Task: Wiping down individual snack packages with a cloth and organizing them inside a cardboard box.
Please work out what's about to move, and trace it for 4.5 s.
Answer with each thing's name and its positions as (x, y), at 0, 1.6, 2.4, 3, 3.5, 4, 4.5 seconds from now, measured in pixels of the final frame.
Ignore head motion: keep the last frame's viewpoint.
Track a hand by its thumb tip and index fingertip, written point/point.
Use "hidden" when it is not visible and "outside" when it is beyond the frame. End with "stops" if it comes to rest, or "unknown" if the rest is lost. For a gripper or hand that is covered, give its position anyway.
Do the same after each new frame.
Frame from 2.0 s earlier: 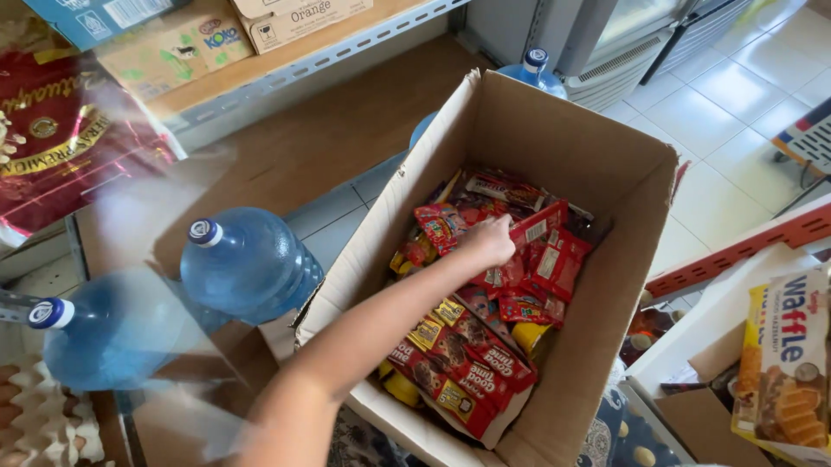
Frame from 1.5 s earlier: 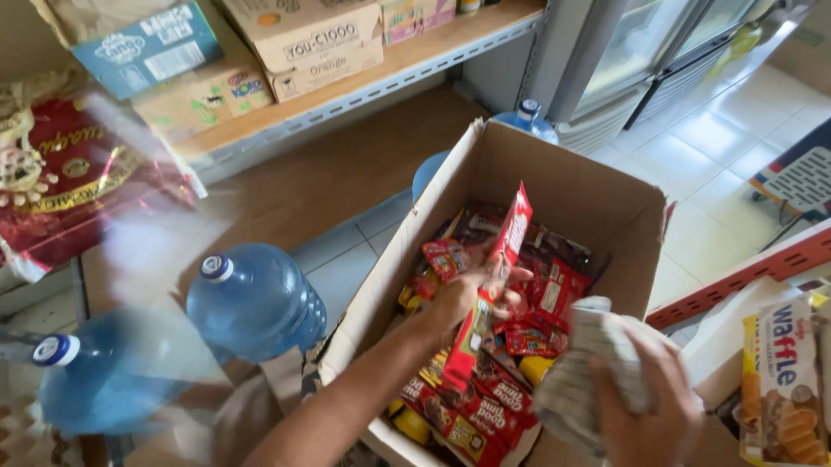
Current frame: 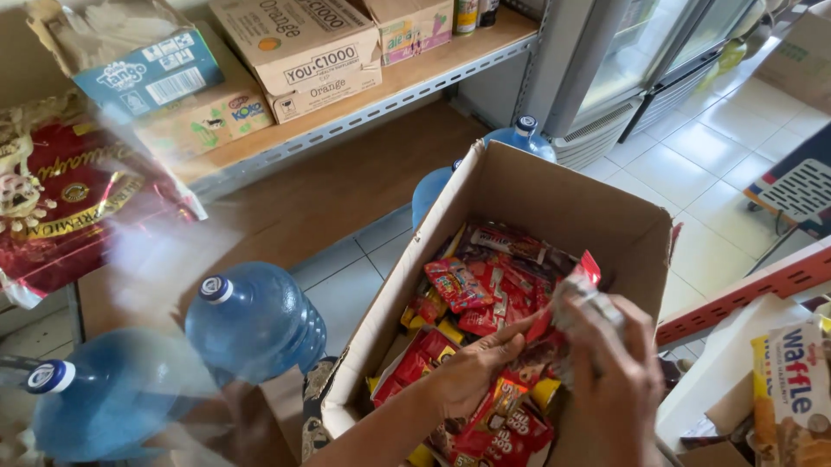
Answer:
red Good Time cookie pack: (530, 353) (532, 378) (539, 383) (468, 345) (498, 379) (495, 361) (474, 400)
checkered cloth: (587, 324) (547, 382) hidden hidden (545, 332) (462, 441) (642, 457)
left hand: (520, 337)/(544, 321) (512, 345)/(544, 344) (531, 354)/(553, 330) (442, 283)/(466, 261) (491, 318)/(536, 316) (489, 324)/(500, 308) (506, 416)/(532, 380)
right hand: (587, 333)/(590, 309) (567, 435)/(569, 408) unknown

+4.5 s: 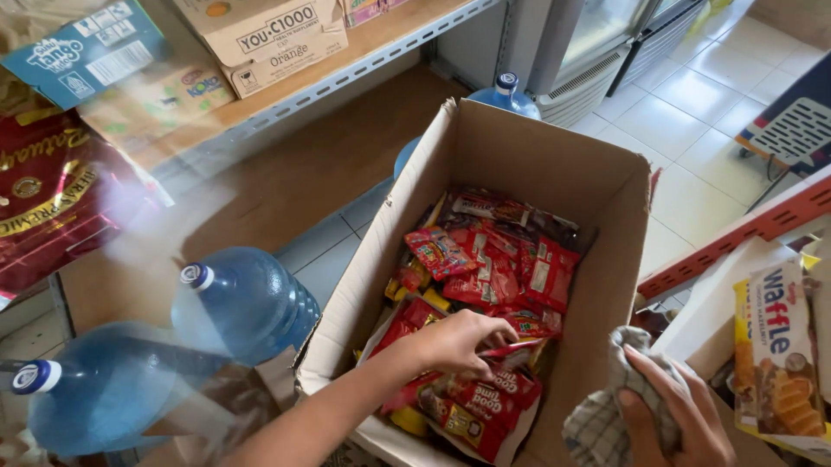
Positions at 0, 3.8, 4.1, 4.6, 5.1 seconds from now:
red Good Time cookie pack: (461, 366) (497, 327) stops
checkered cloth: (621, 405) hidden (593, 368) (584, 403) (562, 463)
white waffle snack bar: hidden (562, 250) (559, 351) (535, 405) (528, 378)
left hand: (494, 379)/(518, 342) (584, 223)/(550, 208) (558, 277)/(601, 296) (518, 340)/(566, 354) (526, 352)/(525, 302)

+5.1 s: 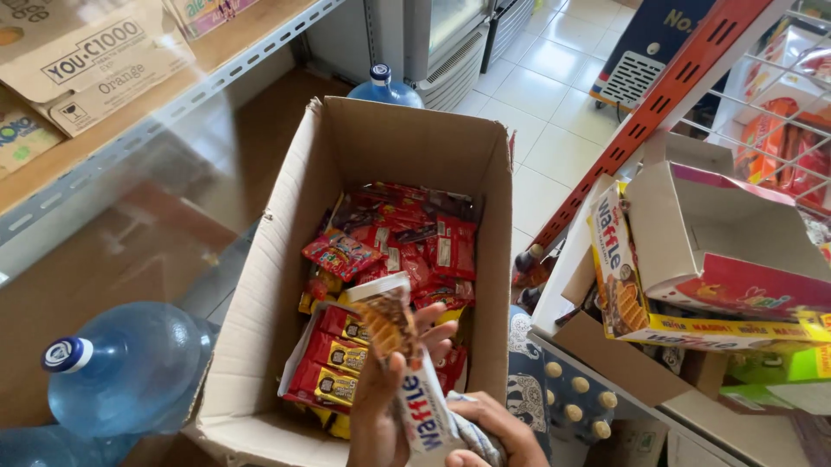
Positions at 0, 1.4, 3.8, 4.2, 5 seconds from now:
checkered cloth: (475, 438) (457, 426) (544, 399) (508, 412) (492, 440)
white waffle snack bar: (410, 374) (387, 366) (517, 380) (494, 362) (444, 349)
left hand: (396, 351)/(402, 296) (377, 349)/(380, 308) (513, 374)/(516, 368) (480, 356)/(495, 348) (416, 318)/(441, 312)
right hand: (452, 448)/(445, 409) (445, 443)/(442, 433) (555, 413)/(565, 380) (532, 418)/(542, 394) (506, 443)/(505, 422)

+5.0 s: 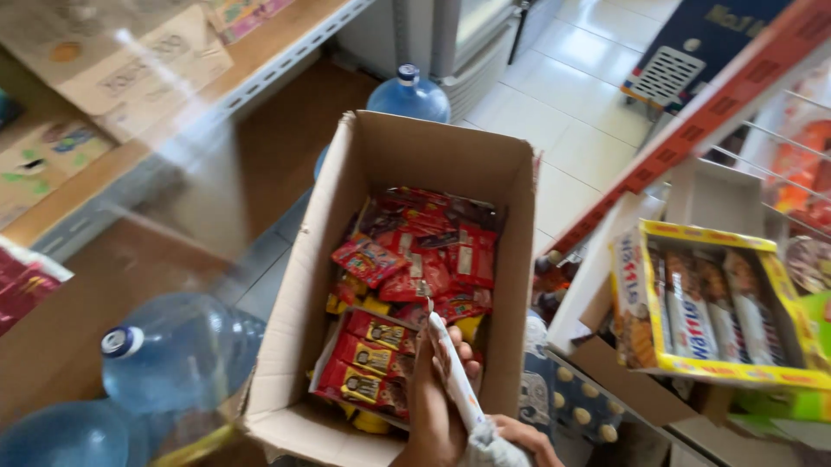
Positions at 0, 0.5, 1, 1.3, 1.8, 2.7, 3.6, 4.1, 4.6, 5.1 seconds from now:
red Good Time cookie pack: (392, 337) (392, 337) (392, 337) (392, 337) (392, 337) (392, 337) (392, 337) (420, 333) (398, 318) (432, 310)
checkered cloth: (493, 449) (591, 451) (668, 452) hidden hidden (737, 406) (582, 447) (548, 443) (555, 436) (573, 441)
white waffle snack bar: (454, 374) (688, 300) (695, 289) (701, 287) (717, 305) (703, 301) stops
cardboard tray of Good Time cookies: (383, 370) (383, 370) (383, 370) (383, 370) (383, 370) (383, 370) (412, 353) (406, 350) (399, 331) (433, 331)
left hand: (428, 337)/(452, 330) (710, 323)/(693, 242) (694, 332)/(703, 320) (725, 352)/(714, 324) (750, 376)/(750, 352) (671, 382)/(665, 360) (374, 320)/(365, 305) (370, 299)/(363, 299) (353, 281)/(351, 279) (338, 268)/(335, 267)

